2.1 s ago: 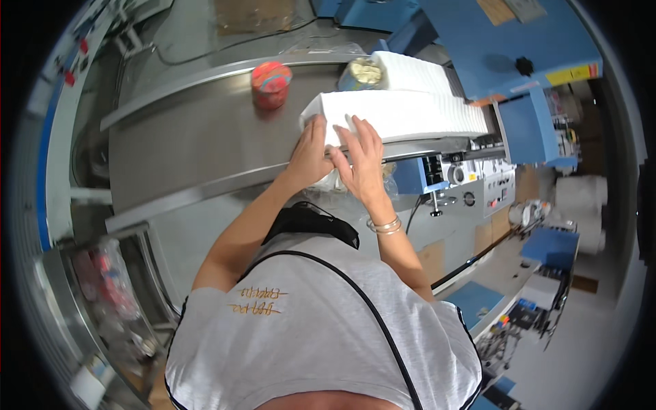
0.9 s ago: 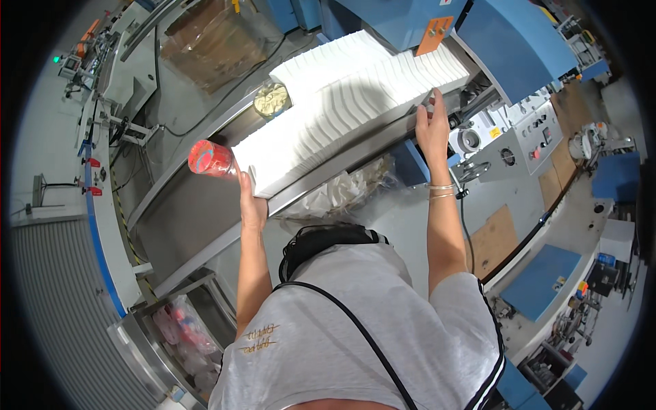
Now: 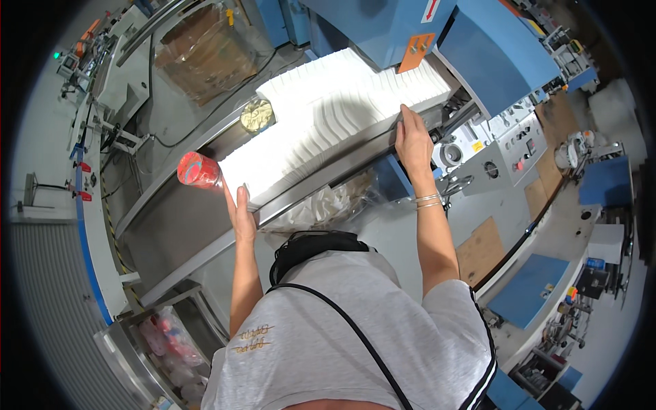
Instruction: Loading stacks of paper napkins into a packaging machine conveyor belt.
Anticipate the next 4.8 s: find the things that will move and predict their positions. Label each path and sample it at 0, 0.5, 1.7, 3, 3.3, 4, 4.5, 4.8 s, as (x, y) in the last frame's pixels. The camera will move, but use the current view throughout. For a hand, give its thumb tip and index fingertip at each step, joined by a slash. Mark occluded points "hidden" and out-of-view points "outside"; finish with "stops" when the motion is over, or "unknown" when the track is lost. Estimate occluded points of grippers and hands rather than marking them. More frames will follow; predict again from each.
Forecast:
long stack of white napkins: (316, 136) (312, 136) (220, 202) (216, 202) (225, 194) (224, 193) (224, 192) (211, 201)
red cylindrical can: (200, 171) (200, 171) (200, 171) (207, 130) (309, 127) (332, 124) (355, 115) (355, 118)
left hand: (239, 188)/(227, 173) (246, 185)/(229, 172) (179, 237)/(182, 229) (171, 242)/(164, 232) (168, 243)/(166, 234) unknown
right hand: (402, 124)/(404, 107) (393, 110)/(400, 106) (261, 191)/(278, 149) (210, 146)/(227, 98) (295, 124)/(330, 100) (322, 123)/(359, 106) (342, 112)/(372, 104) (266, 128)/(283, 125)

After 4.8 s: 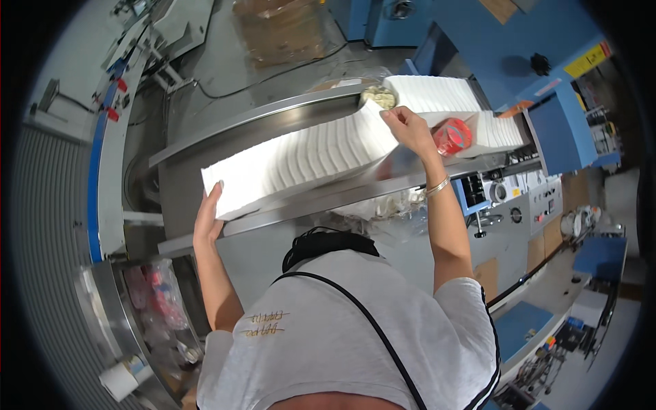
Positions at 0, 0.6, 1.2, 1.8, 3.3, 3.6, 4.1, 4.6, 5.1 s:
long stack of white napkins: (297, 161) (272, 169) (256, 175) (112, 272) (111, 312) (111, 310) (100, 320) (94, 314) (94, 314)
left hand: (217, 184)/(221, 179) (217, 176)/(218, 174) (227, 187)/(228, 180) (125, 280)/(121, 265) (106, 279)/(115, 273) (100, 264)/(115, 265) (98, 274)/(103, 272) (103, 273)/(94, 283) (108, 280)/(101, 280)
right hand: (385, 115)/(393, 118) (375, 123)/(365, 137) (318, 156)/(325, 142) (152, 200)/(153, 159) (119, 343)/(118, 342) (129, 350)/(133, 357) (100, 279)/(99, 290) (111, 270)/(106, 275) (107, 266)/(101, 269)

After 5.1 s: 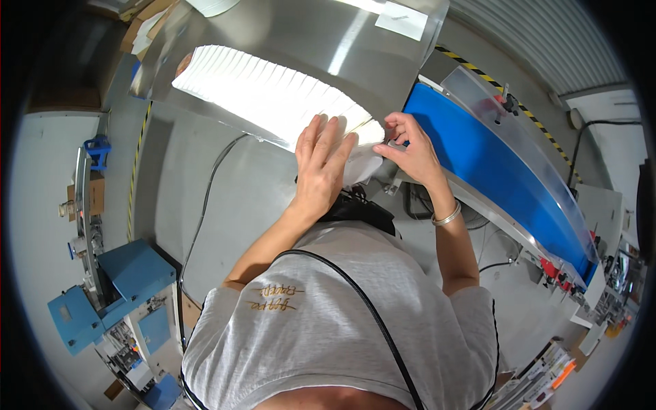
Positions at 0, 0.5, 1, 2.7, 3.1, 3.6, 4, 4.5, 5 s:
small white napkin bundle: (364, 152) (398, 139) (499, 166) (499, 166) hidden hidden hidden hidden hidden
small white napkin bundle: hidden hidden hidden (323, 128) (302, 89) (305, 79) (401, 121) (581, 201) (581, 201)
small white napkin bundle: hidden hidden hidden hidden hidden hidden hidden (345, 119) (429, 126)
left hand: (341, 154)/(351, 136) (335, 148)/(342, 127) (330, 145)/(339, 127) (326, 139)/(326, 122) (327, 142)/(331, 121) (326, 142)/(337, 130) (324, 135)/(323, 119) (318, 134)/(326, 121) (312, 129)/(317, 111)
right hand: (376, 150)/(387, 119) (417, 125)/(419, 125) (429, 135)/(446, 115) (365, 151)/(364, 142) (356, 131)/(353, 115) (362, 134)/(365, 112) (433, 130)/(435, 126) (400, 137)/(410, 110) (450, 125)/(453, 129)

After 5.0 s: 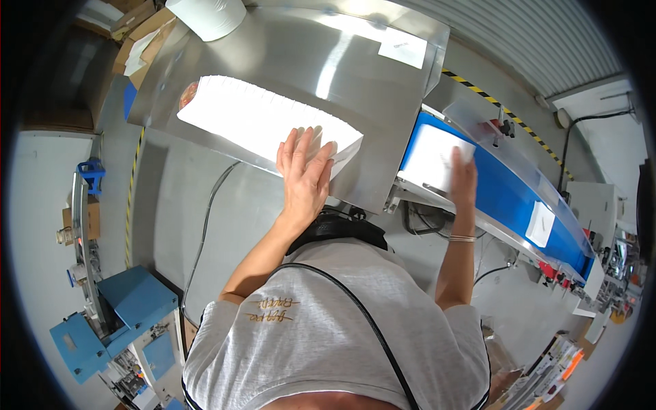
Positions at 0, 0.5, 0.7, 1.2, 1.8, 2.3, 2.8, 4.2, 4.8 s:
small white napkin bundle: (436, 157) (521, 199) (521, 199) (521, 199) (521, 199) (521, 199) hidden hidden hidden
small white napkin bundle: hidden (360, 149) (369, 153) (560, 241) (560, 241) (560, 241) (560, 241) hidden hidden
small white napkin bundle: hidden hidden hidden (346, 146) (449, 157) (502, 190) (502, 190) (502, 190) hidden
small white napkin bundle: hidden hidden hidden hidden hidden (314, 140) (455, 161) (563, 246) (563, 246)
small white napkin bundle: hidden hidden hidden hidden hidden hidden hidden (261, 113) (452, 160)
left hand: (326, 164)/(331, 147) (329, 169)/(341, 157) (323, 161)/(326, 142) (321, 161)/(330, 148) (308, 152)/(312, 135) (314, 157)/(318, 140) (301, 147)/(304, 132) (295, 144)/(299, 128) (285, 141)/(292, 127)
right hand: (452, 151)/(453, 152) (367, 169)/(368, 137) (384, 153)/(387, 141) (401, 162)/(411, 135) (460, 151)/(467, 156) (346, 152)/(344, 129) (467, 152)/(485, 156) (329, 145)/(326, 116) (448, 149)/(470, 139)

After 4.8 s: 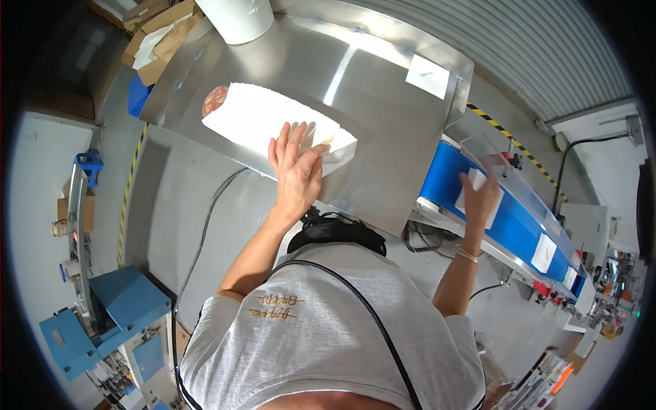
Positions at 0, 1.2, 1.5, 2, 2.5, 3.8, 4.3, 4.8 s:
small white napkin bundle: (479, 197) (555, 263) (555, 263) (555, 263) (555, 263) hidden hidden hidden
small white napkin bundle: hidden (337, 149) (378, 163) (488, 201) (488, 201) (488, 201) (488, 201) hidden
small white napkin bundle: hidden hidden hidden (326, 143) (396, 159) (549, 252) stops
small white napkin bundle: hidden hidden hidden hidden hidden (460, 177) (513, 219) (513, 219)
small white napkin bundle: hidden hidden hidden hidden hidden hidden (288, 119) (438, 168)
left hand: (316, 161)/(324, 149) (309, 158)/(318, 147) (298, 150)/(301, 132) (299, 152)/(309, 140) (285, 144)/(287, 125) (280, 139)/(286, 124) (287, 142)/(292, 126) (272, 132)/(275, 116)
right hand: (461, 177)/(482, 168) (351, 159)/(350, 130) (399, 154)/(401, 153) (383, 165)/(391, 135) (410, 153)/(412, 153) (469, 168)/(486, 176) (314, 140)/(316, 116) (457, 167)/(460, 169)

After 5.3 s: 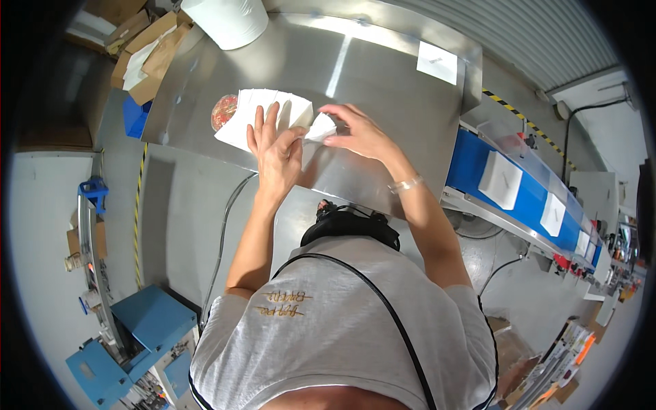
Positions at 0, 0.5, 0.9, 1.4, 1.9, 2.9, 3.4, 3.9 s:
small white napkin bundle: (321, 129) (436, 145) (533, 203) (533, 203) (533, 203) hidden hidden hidden
small white napkin bundle: hidden hidden hidden (287, 131) (481, 166) (579, 238) (579, 238) hidden
small white napkin bundle: hidden hidden hidden hidden hidden (470, 161) (501, 182) (501, 182)
small white napkin bundle: hidden hidden hidden hidden hidden hidden (289, 117) (368, 138)
left hand: (295, 143)/(302, 129) (278, 134)/(279, 115) (281, 135)/(285, 120) (280, 130)/(273, 111) (271, 131)/(274, 116) (256, 130)/(257, 114) (264, 135)/(269, 122) (246, 122)/(238, 107)
right hand: (332, 141)/(330, 111) (462, 141)/(461, 148) (429, 132)/(445, 115) (339, 129)/(341, 114) (481, 154)/(502, 151) (483, 156)/(492, 157) (306, 131)/(304, 102) (382, 125)/(386, 125)

